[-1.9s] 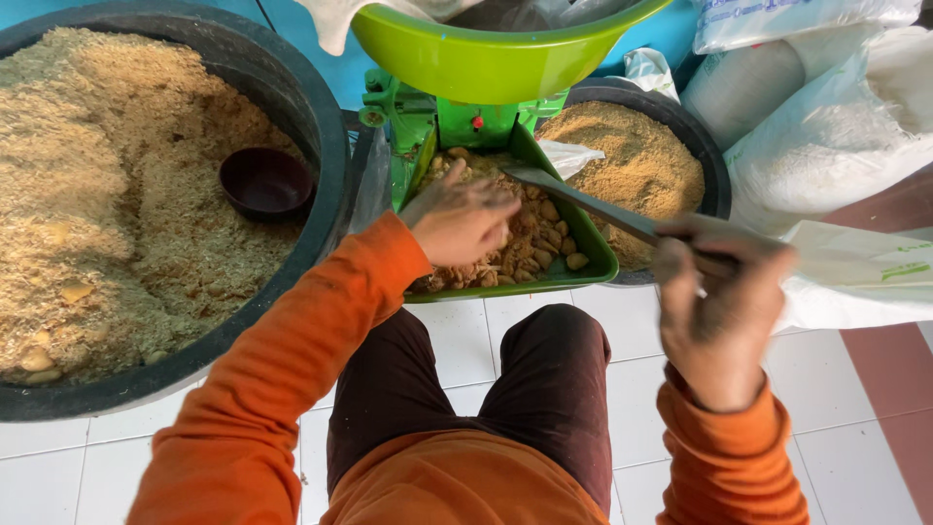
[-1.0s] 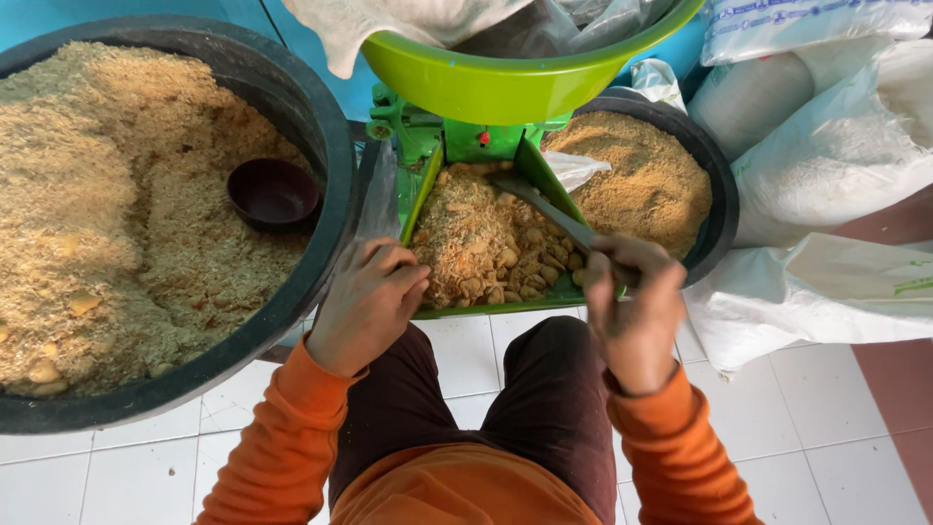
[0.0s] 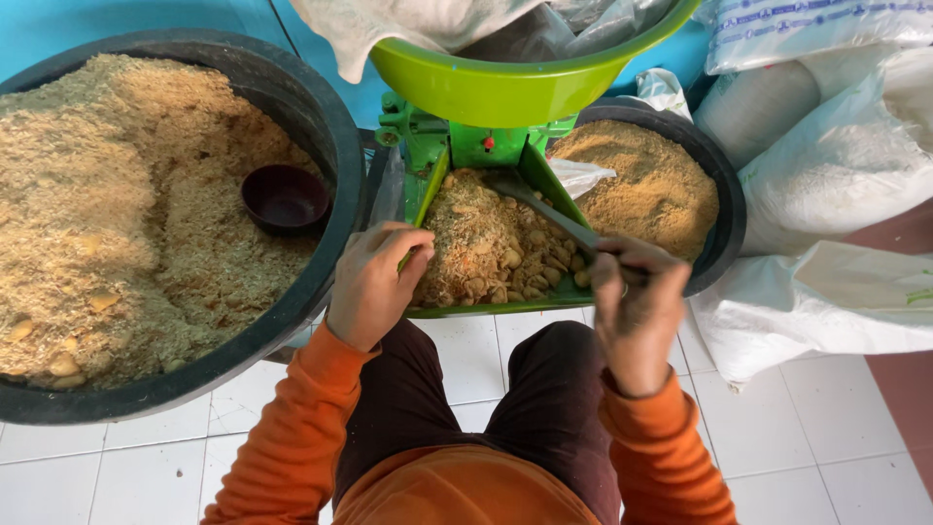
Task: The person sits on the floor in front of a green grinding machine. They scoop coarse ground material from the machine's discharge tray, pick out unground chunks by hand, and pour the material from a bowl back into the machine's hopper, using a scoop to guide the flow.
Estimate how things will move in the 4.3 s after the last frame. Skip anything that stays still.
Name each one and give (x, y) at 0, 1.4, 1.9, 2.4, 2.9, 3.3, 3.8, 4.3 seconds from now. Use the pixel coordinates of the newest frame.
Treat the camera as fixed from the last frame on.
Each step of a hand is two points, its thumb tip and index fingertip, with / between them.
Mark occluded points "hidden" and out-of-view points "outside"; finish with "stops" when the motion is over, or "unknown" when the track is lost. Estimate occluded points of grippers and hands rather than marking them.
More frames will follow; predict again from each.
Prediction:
long flat spatula: (564, 223) (532, 213) (603, 219) (554, 223) (628, 236) (555, 231) stops
left hand: (428, 255)/(426, 240) (440, 243)/(444, 230) (476, 173)/(478, 173) (471, 245)/(457, 214) (471, 253)/(460, 226) stops
right hand: (601, 255)/(629, 255) (552, 243)/(574, 240) (653, 219)/(688, 210) (584, 258)/(605, 257) (687, 247)/(735, 232) (590, 263)/(619, 254) (591, 273)/(622, 272) (587, 262)/(612, 266)

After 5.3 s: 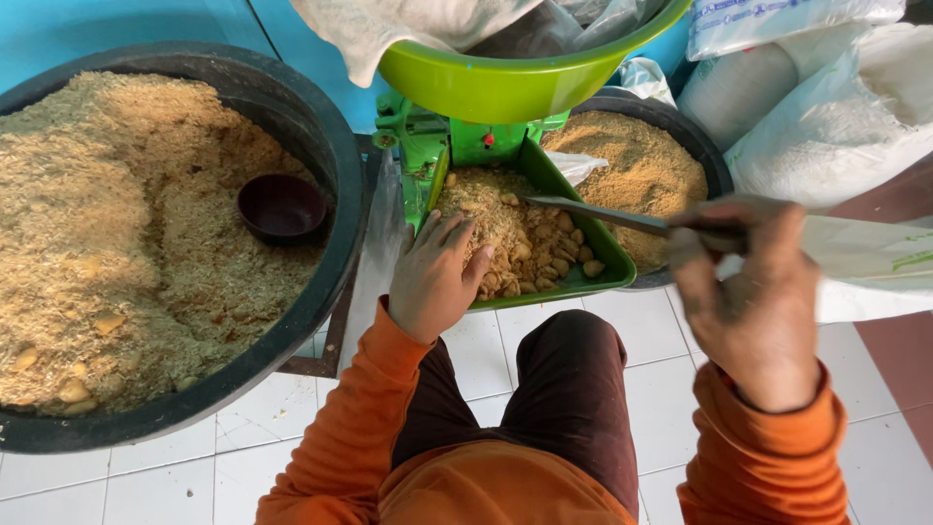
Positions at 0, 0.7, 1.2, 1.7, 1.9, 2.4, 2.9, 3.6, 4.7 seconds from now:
long flat spatula: (627, 219) (538, 205) (603, 214) (555, 210) (538, 209) (584, 215) (556, 221) (562, 222) (584, 214)
right hand: (682, 231)/(716, 215) (557, 242)/(567, 227) (654, 215)/(675, 204) (575, 236)/(589, 228) (554, 244)/(560, 233) (629, 236)/(642, 222) (586, 251)/(598, 246) (599, 264)/(601, 252) (629, 234)/(657, 231)

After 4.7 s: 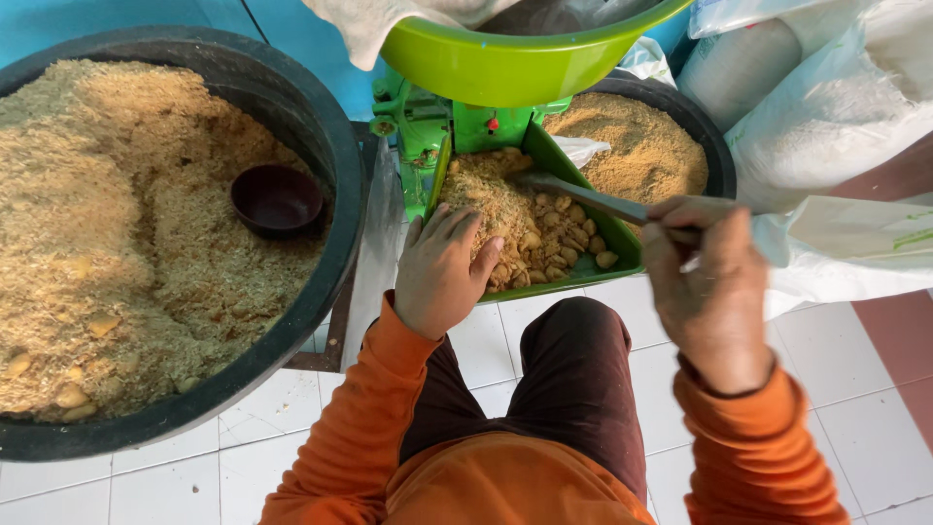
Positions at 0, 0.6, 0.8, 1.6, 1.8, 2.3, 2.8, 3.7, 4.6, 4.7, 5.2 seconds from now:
long flat spatula: (601, 201) (580, 209) (578, 213) (582, 215) (570, 209) (562, 208) (567, 193) (567, 199) (685, 202) (691, 201) (618, 215)
right hand: (648, 221)/(678, 218) (615, 247)/(641, 246) (612, 255)/(630, 255) (617, 246)/(641, 249) (601, 250)/(624, 250) (582, 241)/(600, 241) (599, 227)/(612, 218) (599, 235)/(614, 229) (763, 192)/(829, 172) (754, 177)/(821, 154) (668, 239)/(700, 239)

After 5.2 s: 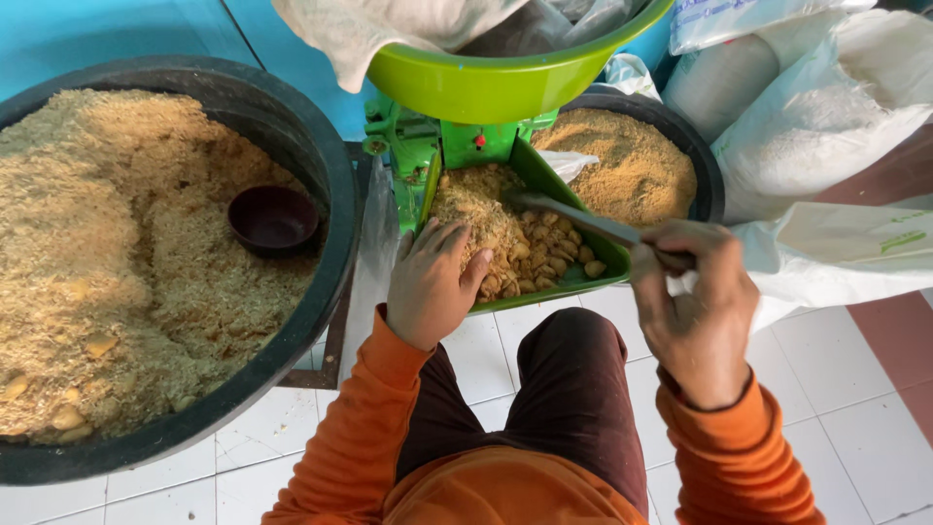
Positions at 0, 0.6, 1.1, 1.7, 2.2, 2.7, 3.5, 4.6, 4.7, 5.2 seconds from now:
long flat spatula: (598, 223) (538, 213) (555, 206) (556, 214) (540, 213) (599, 216) (587, 224) (530, 204) (530, 204) (538, 202)
right hand: (646, 244)/(676, 244) (555, 253)/(565, 244) (591, 240)/(600, 232) (585, 251)/(594, 244) (557, 249)/(564, 245) (644, 230)/(664, 220) (628, 252)/(647, 242) (545, 234)/(548, 227) (545, 233)/(548, 227) (557, 227)/(562, 220)

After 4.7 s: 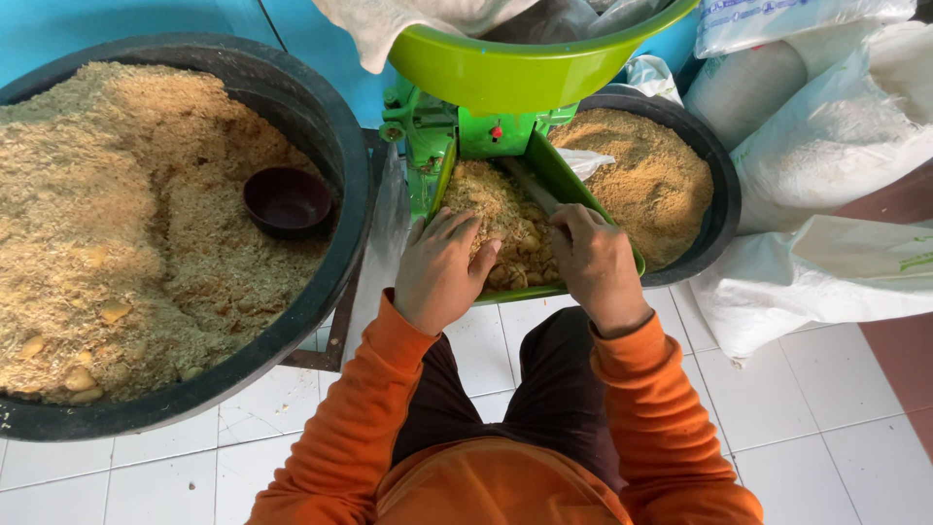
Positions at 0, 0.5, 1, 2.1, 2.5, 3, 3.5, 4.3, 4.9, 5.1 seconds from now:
long flat spatula: (542, 198) (550, 196) (648, 225) (606, 234) (549, 207) (566, 214) (660, 226) (552, 206) (588, 211) (551, 198)
right hand: (556, 228)/(559, 222) (568, 223)/(573, 216) (702, 244)/(715, 223) (660, 283)/(671, 273) (562, 245)/(571, 233) (606, 251)/(617, 240) (721, 260)/(751, 240) (569, 252)/(578, 242) (634, 252)/(632, 241) (569, 233)/(570, 221)

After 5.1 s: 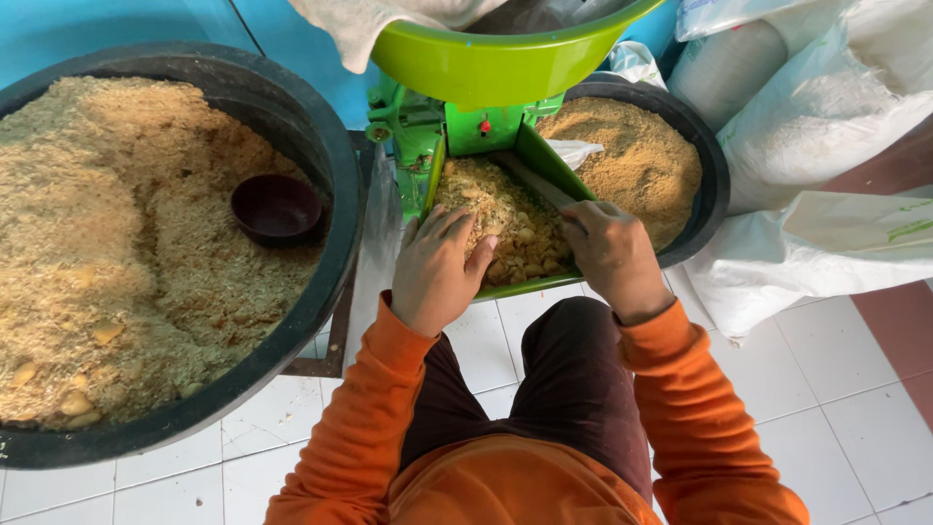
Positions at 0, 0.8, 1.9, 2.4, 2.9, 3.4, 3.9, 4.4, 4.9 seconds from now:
long flat spatula: (545, 188) (637, 223) (563, 201) (548, 191) (716, 220) (556, 203) (565, 189) (597, 189) (583, 194)
left hand: (491, 242)/(470, 217) (507, 258)/(481, 229) (501, 251)/(477, 223) (503, 249)/(478, 222) (502, 255)/(479, 226) (502, 252)/(477, 222) (500, 252)/(477, 222) (460, 179)/(453, 196) (470, 172)/(467, 171)
right hand: (565, 222)/(565, 210) (718, 259)/(715, 239) (595, 242)/(592, 225) (570, 220)/(564, 205) (787, 224)/(783, 207) (586, 244)/(584, 233) (614, 227)/(606, 214) (646, 219)/(636, 204) (617, 224)/(606, 207)

